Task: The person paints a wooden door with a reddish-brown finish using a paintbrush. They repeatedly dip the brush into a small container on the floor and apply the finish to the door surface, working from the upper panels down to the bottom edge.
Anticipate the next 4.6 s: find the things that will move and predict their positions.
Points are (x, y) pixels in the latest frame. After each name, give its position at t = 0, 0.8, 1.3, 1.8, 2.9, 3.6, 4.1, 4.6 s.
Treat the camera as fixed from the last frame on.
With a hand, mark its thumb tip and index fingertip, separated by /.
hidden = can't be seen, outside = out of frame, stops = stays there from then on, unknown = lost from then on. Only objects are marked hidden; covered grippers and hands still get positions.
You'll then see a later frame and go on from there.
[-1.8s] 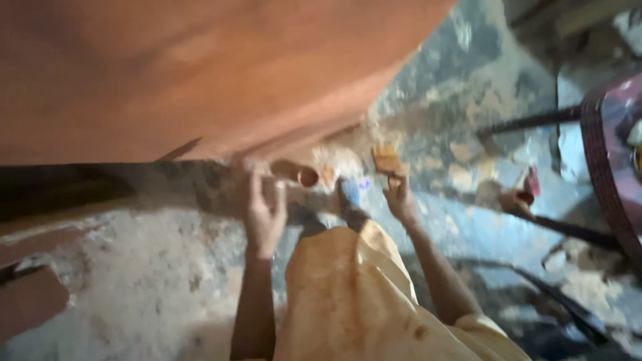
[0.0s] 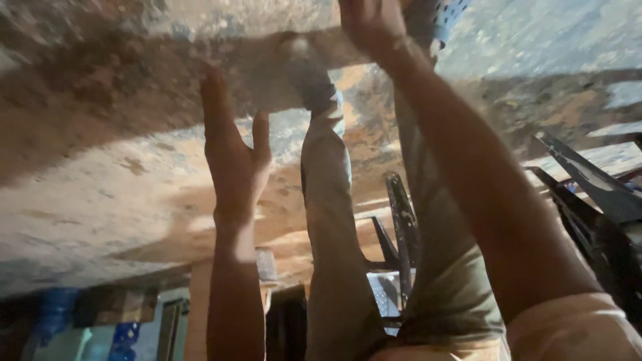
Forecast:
wide flat paintbrush: hidden outside outside (315, 43) hidden hidden hidden hidden
left hand: (261, 112)/(214, 71) (266, 162)/(214, 120) (238, 197)/(157, 157) (117, 276)/outside unknown

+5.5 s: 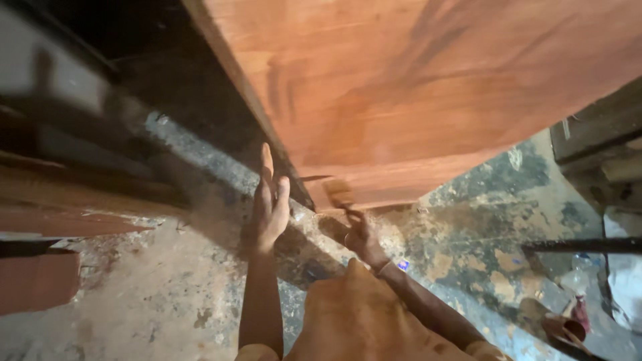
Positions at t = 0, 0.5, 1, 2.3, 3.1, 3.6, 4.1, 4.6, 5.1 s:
wide flat paintbrush: (341, 198) (354, 112) (323, 204) (332, 176) (356, 193) (407, 112) (360, 171) (352, 97) (326, 176)
left hand: (284, 176)/(263, 145) (282, 174)/(264, 143) (268, 178)/(252, 150) (273, 177)/(260, 149) (290, 172)/(275, 142) (309, 173)/(290, 140) (304, 176)/(283, 145) (300, 171)/(278, 140) (290, 172)/(270, 142)
right hand: (340, 222)/(337, 204) (378, 205)/(372, 166) (328, 229)/(323, 203) (344, 209)/(339, 184) (362, 223)/(360, 201) (435, 189)/(427, 147) (370, 216)/(370, 189) (395, 174)/(387, 153) (347, 219)/(338, 189)

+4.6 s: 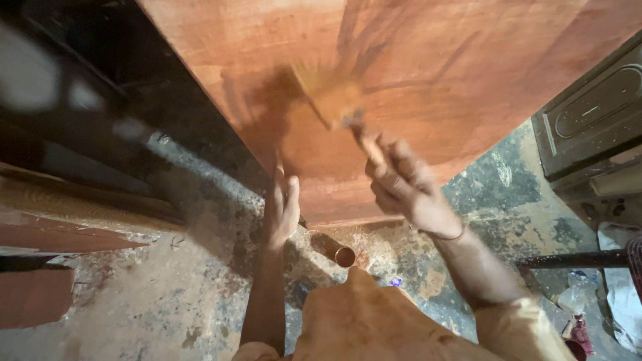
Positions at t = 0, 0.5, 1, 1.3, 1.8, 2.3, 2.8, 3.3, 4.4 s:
wide flat paintbrush: (339, 107) (321, 185) (464, 95) (450, 128) (480, 154) (454, 181) (591, 120) (468, 182) (428, 210)
left hand: (294, 176)/(275, 148) (284, 177)/(266, 150) (351, 180)/(334, 147) (369, 172)/(354, 137) (370, 165)/(352, 134) (370, 166)/(353, 134) (374, 165)/(358, 135) (377, 166)/(360, 134) (344, 187)/(333, 163)
right hand: (380, 178)/(371, 158) (341, 226)/(333, 197) (484, 179)/(500, 145) (443, 189)/(455, 157) (489, 198)/(488, 173) (459, 209)/(459, 198) (593, 182)/(596, 161) (474, 211)/(480, 201) (430, 231)/(434, 226)

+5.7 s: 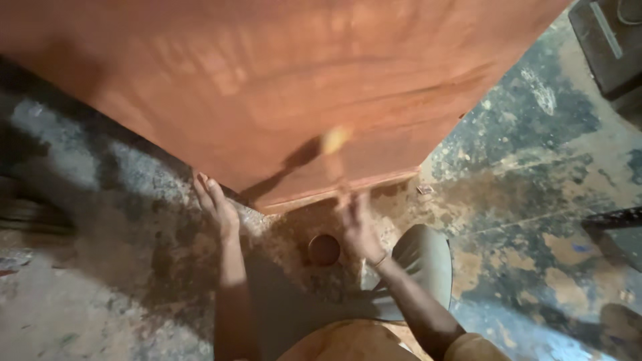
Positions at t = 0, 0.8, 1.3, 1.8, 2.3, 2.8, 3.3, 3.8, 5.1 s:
wide flat paintbrush: (336, 162) (367, 110) (321, 162) (313, 165) (308, 162) (319, 176) (406, 118) (423, 175) (336, 186)
left hand: (206, 178)/(196, 164) (229, 176)/(196, 165) (227, 175)/(198, 163) (228, 176)/(210, 161) (230, 173)/(213, 158) (227, 173)/(211, 159) (220, 175)/(207, 163) (221, 180)/(201, 164) (210, 179)/(192, 166)
right hand: (347, 206)/(353, 182) (367, 180)/(379, 150) (343, 196)/(335, 170) (328, 207)/(326, 181) (329, 200)/(324, 179) (331, 208)/(334, 187) (403, 186)/(408, 157) (419, 201)/(422, 188) (358, 207)/(354, 201)

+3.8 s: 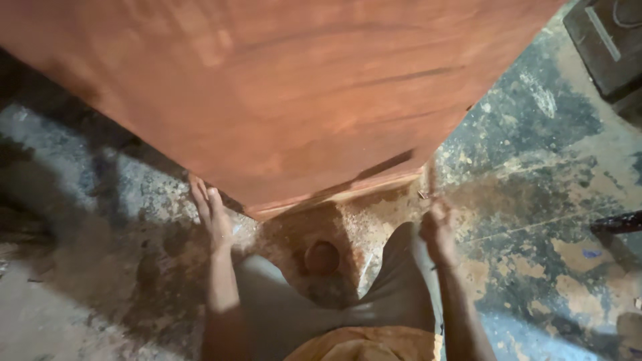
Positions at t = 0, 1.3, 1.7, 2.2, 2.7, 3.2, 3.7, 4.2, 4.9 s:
wide flat paintbrush: (432, 183) (338, 195) (471, 164) (380, 178) (330, 173) (486, 128) (352, 193) (370, 124) (409, 103)
left hand: (211, 189)/(190, 172) (199, 189)/(180, 175) (200, 189)/(177, 175) (195, 190)/(176, 177) (195, 188)/(177, 177) (196, 186)/(178, 174) (193, 184)/(180, 171) (194, 186)/(182, 173) (200, 184)/(185, 172)
right hand: (430, 212)/(432, 197) (363, 218)/(358, 212) (457, 188)/(463, 181) (386, 199)/(390, 189) (343, 209)/(348, 189) (446, 166)/(468, 148) (364, 223)/(363, 198) (386, 190)/(384, 168) (413, 183)/(417, 149)

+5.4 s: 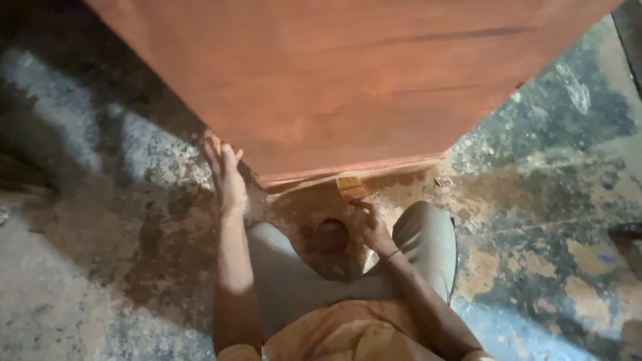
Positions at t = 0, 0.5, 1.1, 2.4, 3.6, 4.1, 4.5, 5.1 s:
wide flat paintbrush: (354, 194) (385, 110) (319, 150) (364, 241) (359, 241) (357, 241) (357, 243) (351, 239)
left hand: (224, 148)/(208, 134) (258, 180)/(247, 167) (261, 181)/(255, 162) (289, 184)/(295, 177) (252, 181)/(246, 171) stops
right hand: (359, 219)/(357, 200) (379, 188)/(390, 156) (337, 201)/(336, 175) (373, 257)/(372, 252) (373, 245)/(373, 241) (376, 247)/(376, 243) (375, 248)/(375, 243) (371, 240)/(369, 235)

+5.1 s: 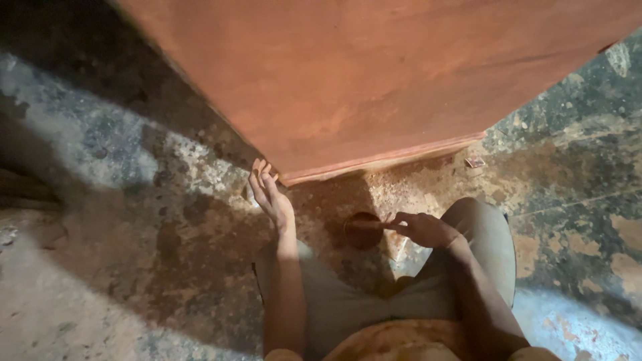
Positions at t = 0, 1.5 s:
wide flat paintbrush: (373, 226) (371, 161)
left hand: (263, 173)/(257, 160) (242, 184)/(231, 168)
right hand: (395, 226)/(392, 220) (388, 190)/(385, 176)

